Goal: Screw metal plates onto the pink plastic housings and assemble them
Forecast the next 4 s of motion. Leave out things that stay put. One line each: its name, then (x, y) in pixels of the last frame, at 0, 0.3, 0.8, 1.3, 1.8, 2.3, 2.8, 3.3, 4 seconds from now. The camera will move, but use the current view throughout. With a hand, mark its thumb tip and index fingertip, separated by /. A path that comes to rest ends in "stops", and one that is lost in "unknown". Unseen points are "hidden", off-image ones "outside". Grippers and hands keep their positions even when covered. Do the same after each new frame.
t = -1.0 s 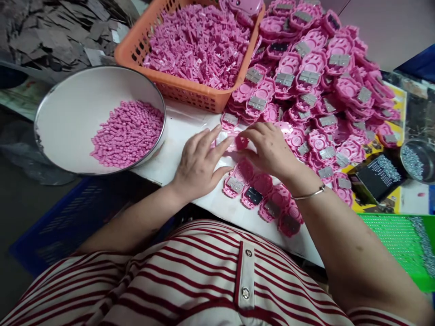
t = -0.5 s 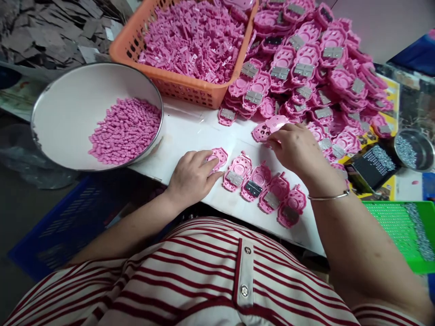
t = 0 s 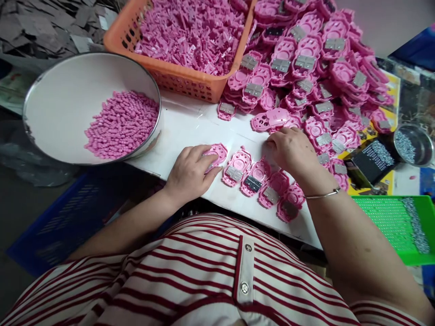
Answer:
pink plastic housing with metal plate: (271, 120) (271, 120) (271, 120) (271, 120) (271, 120) (271, 120) (268, 123) (247, 138) (203, 133)
small pink plastic pin: hidden (244, 131) (217, 141) (219, 140) (216, 139) (216, 140) (221, 138) stops
left hand: (220, 166)/(218, 157) (220, 166)/(219, 158) (219, 165)/(219, 159) (219, 164)/(218, 157) (219, 165)/(219, 158) (219, 166)/(219, 158) (223, 168)/(220, 156) (235, 161)/(232, 130) (197, 148)/(193, 133)
right hand: (272, 142)/(270, 144) (246, 134)/(241, 132) (219, 137)/(226, 143) (222, 136)/(227, 140) (219, 134)/(228, 137) (216, 133)/(228, 142) (275, 125)/(270, 112) (255, 121)/(244, 119) (244, 141)/(240, 141)

